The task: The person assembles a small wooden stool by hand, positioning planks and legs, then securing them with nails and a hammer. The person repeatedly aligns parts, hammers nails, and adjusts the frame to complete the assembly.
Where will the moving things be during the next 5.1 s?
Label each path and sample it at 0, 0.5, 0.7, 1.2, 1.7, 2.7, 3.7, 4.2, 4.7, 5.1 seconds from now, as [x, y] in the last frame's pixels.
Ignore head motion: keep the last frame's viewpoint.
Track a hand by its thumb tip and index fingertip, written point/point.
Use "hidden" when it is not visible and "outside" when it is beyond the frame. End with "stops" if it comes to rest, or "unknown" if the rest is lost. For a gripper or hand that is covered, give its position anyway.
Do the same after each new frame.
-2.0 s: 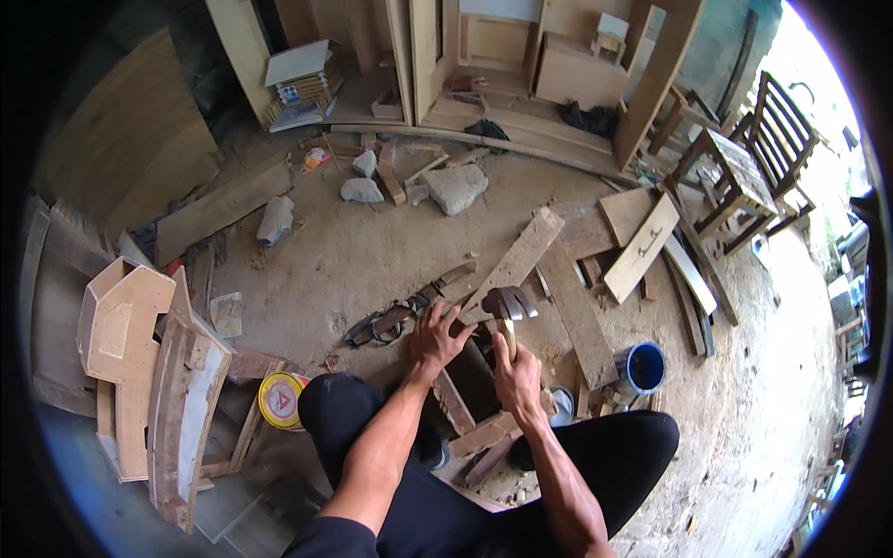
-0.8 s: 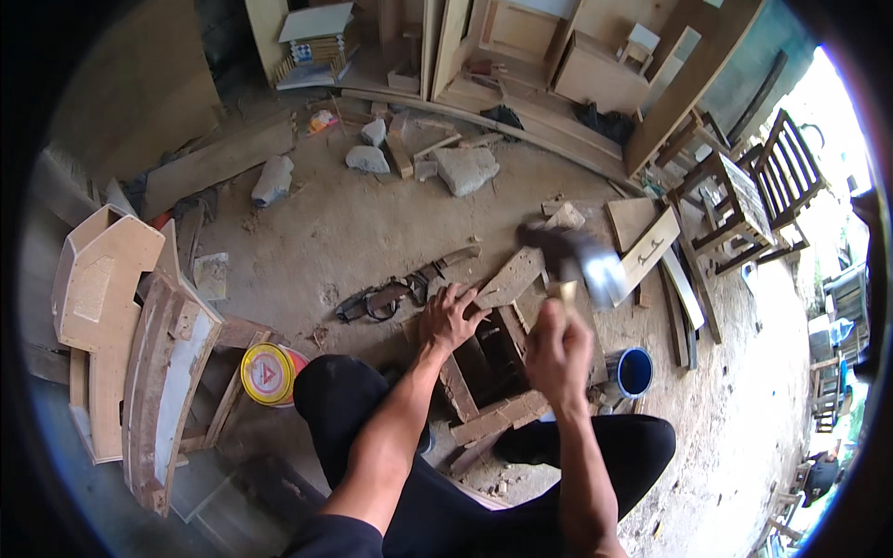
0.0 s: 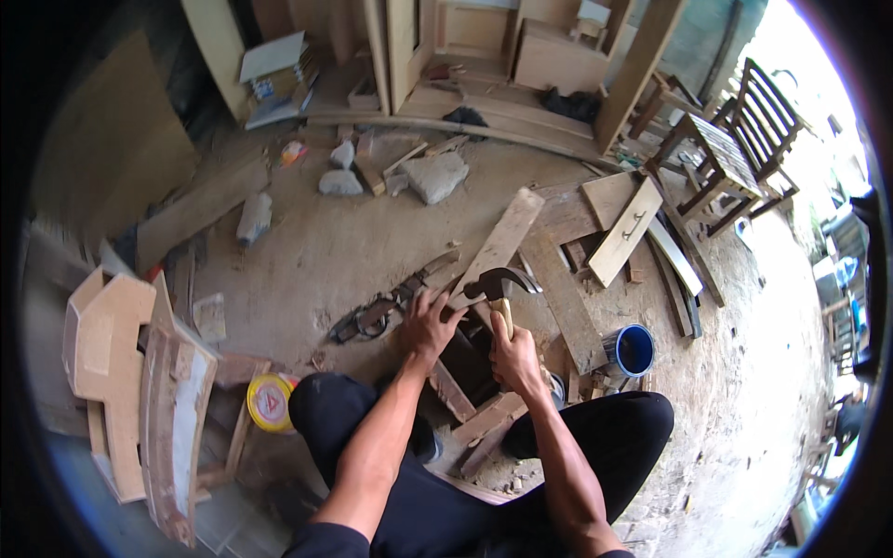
claw hammer with wooden handle: [501, 301] [500, 305] [545, 285] [526, 283] [518, 283] [519, 271] [489, 275] [482, 293] [492, 294] [495, 308]
right hand: [493, 310]/[500, 339] [504, 310]/[505, 336] [530, 306]/[522, 338] [515, 303]/[513, 335] [504, 301]/[502, 327] [508, 291]/[509, 316] [493, 289]/[492, 323] [482, 308]/[487, 335] [484, 305]/[485, 336] [485, 305]/[492, 312]

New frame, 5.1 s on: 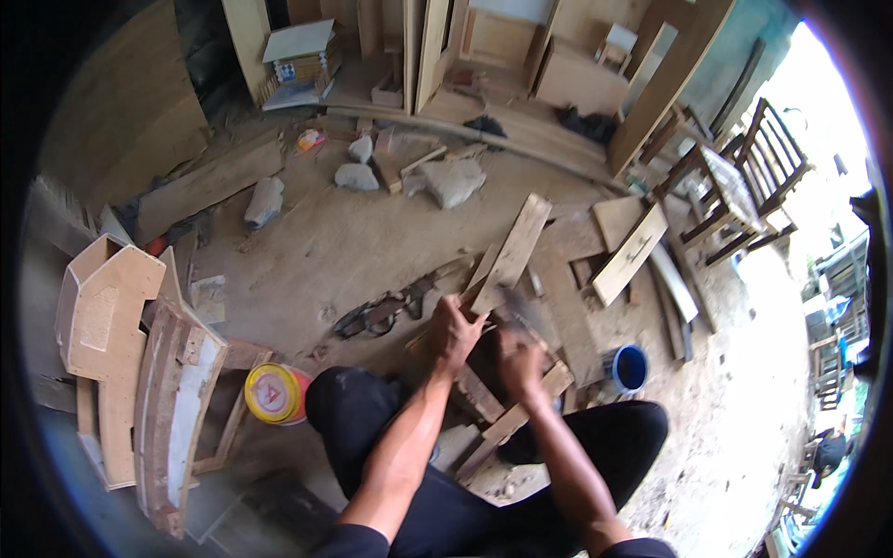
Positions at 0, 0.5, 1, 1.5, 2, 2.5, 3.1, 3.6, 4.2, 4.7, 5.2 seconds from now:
claw hammer with wooden handle: [513, 318] [625, 278] [686, 325] [693, 326] [610, 431] [589, 441] stops
partly built wooden stool: [488, 349] [493, 340] [472, 337] [466, 339] [475, 331] [491, 338] stops
thin metal nails: hidden hidden hidden hidden hidden hidden hidden [610, 374] [613, 371] [617, 365] [630, 363]
left hand: [484, 313]/[454, 299] [484, 309]/[456, 278] [506, 275]/[469, 238] [496, 261]/[470, 231] [502, 256]/[496, 226] [620, 352]/[618, 350] [596, 368]/[596, 371] [611, 373]/[606, 374] [617, 363]/[613, 369] [621, 361]/[616, 364] [631, 367]/[627, 364]
right hand: [506, 314]/[510, 321] [617, 294]/[613, 321] [662, 327]/[660, 349] [675, 325]/[671, 348] [595, 435]/[591, 450] [587, 441]/[578, 459] stops

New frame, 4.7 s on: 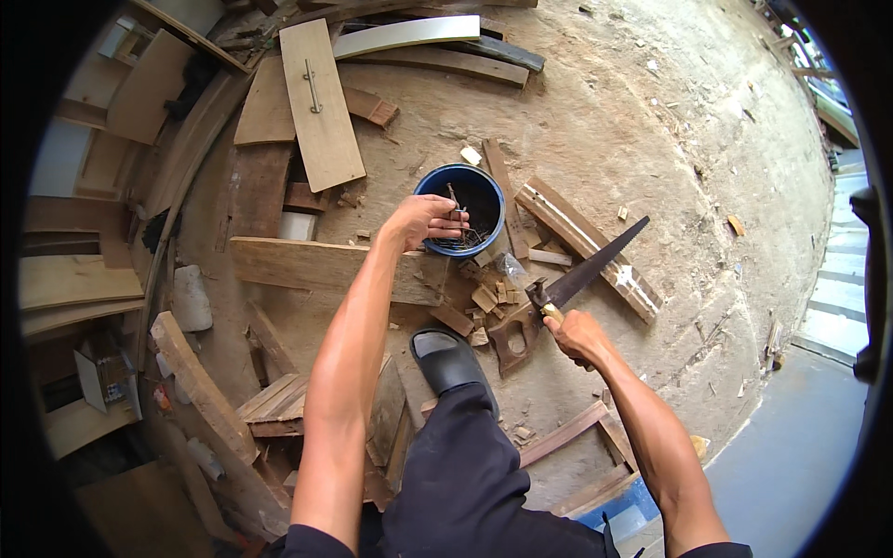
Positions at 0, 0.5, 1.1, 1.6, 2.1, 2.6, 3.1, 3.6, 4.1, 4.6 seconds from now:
claw hammer with wooden handle: [547, 308] [543, 310] [434, 324] [101, 343] [179, 433] [184, 455] [198, 433] [204, 442] [216, 442] [208, 435]
partly built wooden stool: [282, 430] [282, 430] [282, 430] [282, 430] [282, 430] [282, 430] [282, 430] [282, 430] [282, 430] [310, 435]
thin metal nails: [455, 206] [457, 195] [257, 463] [225, 418] [236, 419] [234, 425] [230, 415] [227, 409] [237, 414] hidden
left hand: [451, 199]/[455, 205] [462, 200]/[457, 199] [242, 459]/[240, 451] [226, 419]/[226, 415] [235, 417]/[234, 413] [235, 419]/[228, 415] [234, 415]/[226, 410] [236, 415]/[231, 410] [241, 414]/[238, 411] [277, 407]/[245, 400]
right hand: [544, 318]/[567, 337] [541, 321]/[562, 339] [544, 299]/[565, 299] [140, 388]/[191, 394] [195, 456]/[232, 459] [205, 482]/[237, 478] [218, 461]/[250, 453] [221, 469]/[247, 452] [229, 463]/[248, 444] [224, 457]/[247, 442]

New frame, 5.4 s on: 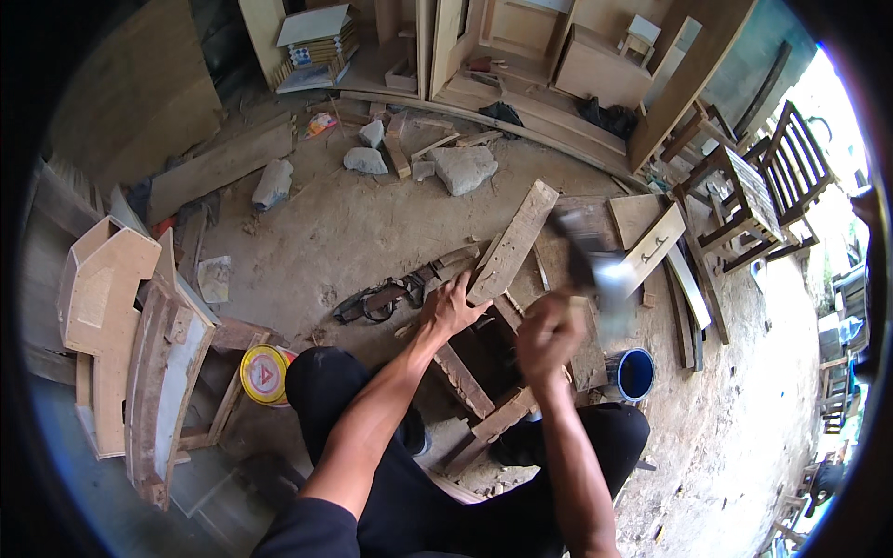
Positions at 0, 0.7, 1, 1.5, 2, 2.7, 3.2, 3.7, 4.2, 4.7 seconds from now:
claw hammer with wooden handle: [583, 279] [517, 265] [562, 290] [637, 225] [677, 150] [633, 241] [590, 272] [611, 399] [594, 414] [600, 401]
left hand: [488, 304]/[467, 270] [491, 301]/[467, 268] [494, 300]/[469, 271] [495, 302]/[472, 269] [496, 299]/[474, 272] [496, 296]/[476, 277] [490, 296]/[471, 270] [571, 341]/[585, 314] [567, 364]/[562, 358] [565, 363]/[556, 360]
right hand: [548, 287]/[537, 308] [514, 282]/[513, 310] [539, 286]/[528, 310] [583, 255]/[572, 283] [633, 223]/[609, 251] [575, 268]/[563, 285] [591, 292]/[594, 331] [591, 403]/[594, 421] [576, 422]/[585, 424] [598, 373]/[607, 377]

